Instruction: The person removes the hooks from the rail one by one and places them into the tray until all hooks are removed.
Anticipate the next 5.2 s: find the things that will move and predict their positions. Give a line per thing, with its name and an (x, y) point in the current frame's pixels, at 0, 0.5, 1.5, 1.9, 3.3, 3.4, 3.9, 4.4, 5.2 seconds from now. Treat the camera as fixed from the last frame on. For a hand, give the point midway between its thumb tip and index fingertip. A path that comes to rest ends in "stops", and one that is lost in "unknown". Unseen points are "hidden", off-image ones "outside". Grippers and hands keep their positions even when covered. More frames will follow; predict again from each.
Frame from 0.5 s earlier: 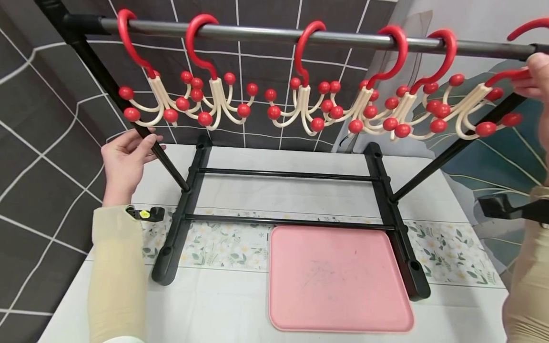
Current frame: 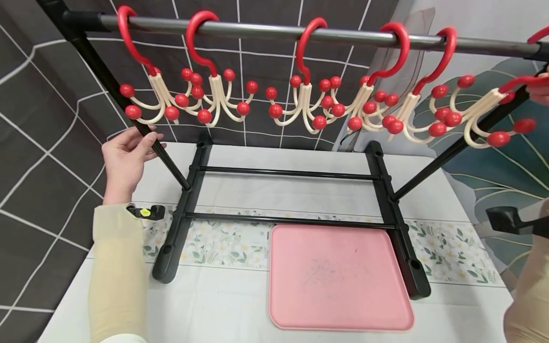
red and cream multi-prong hook: hidden (467, 129) (343, 218) (313, 239) (292, 249) stops
red and cream multi-prong hook: (409, 104) (409, 104) (409, 104) (409, 104) (409, 104) (409, 104) (409, 104) (409, 101) (439, 95)

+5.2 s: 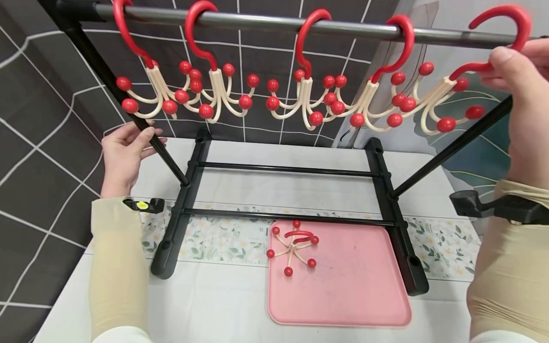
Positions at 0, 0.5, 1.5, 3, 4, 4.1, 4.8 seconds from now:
red and cream multi-prong hook: (442, 91) (449, 107) (377, 183) (333, 247) stops
right hand: (508, 46) (516, 71) (409, 174) (358, 242) (413, 156) (425, 134) (409, 51)

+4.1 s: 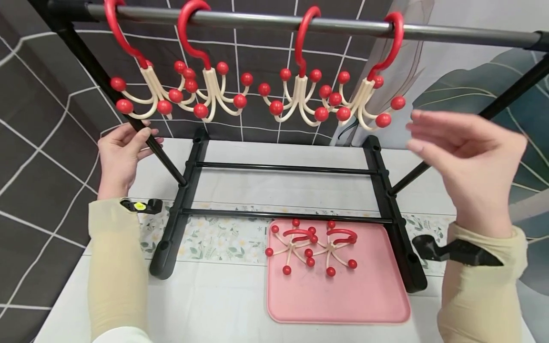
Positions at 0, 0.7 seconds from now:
right hand: (421, 131) (404, 48)

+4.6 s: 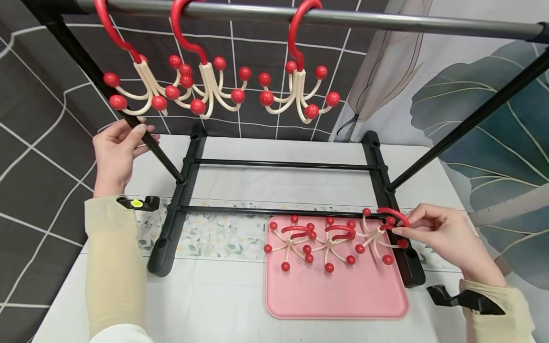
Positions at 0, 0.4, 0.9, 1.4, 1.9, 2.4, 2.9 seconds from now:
red and cream multi-prong hook: (377, 234) (374, 238) (374, 243) (367, 242) stops
right hand: (406, 232) (403, 238) (404, 243) (397, 241) (402, 214) (412, 120) (335, 59)

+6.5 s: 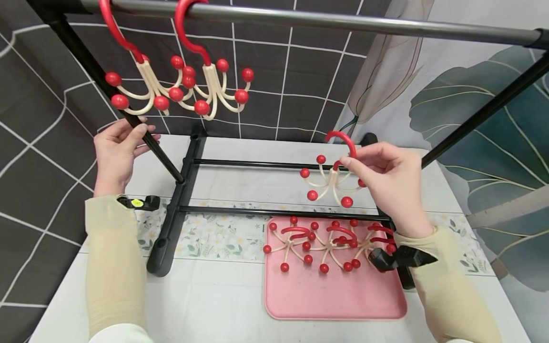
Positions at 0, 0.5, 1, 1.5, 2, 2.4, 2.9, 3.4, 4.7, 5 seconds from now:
red and cream multi-prong hook: (334, 177) (331, 199) (325, 214) (316, 235) (303, 267) (298, 278) (293, 280) (289, 280) stops
right hand: (353, 156) (350, 180) (350, 200) (345, 228) (327, 268) (313, 280) (308, 281) (308, 283) (314, 151) (279, 111)

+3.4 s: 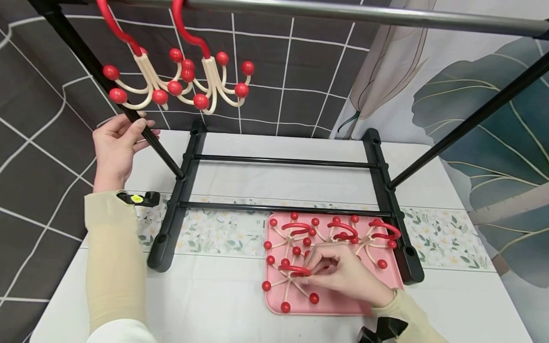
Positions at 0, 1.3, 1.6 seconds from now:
right hand: (309, 279) (316, 147) (281, 106)

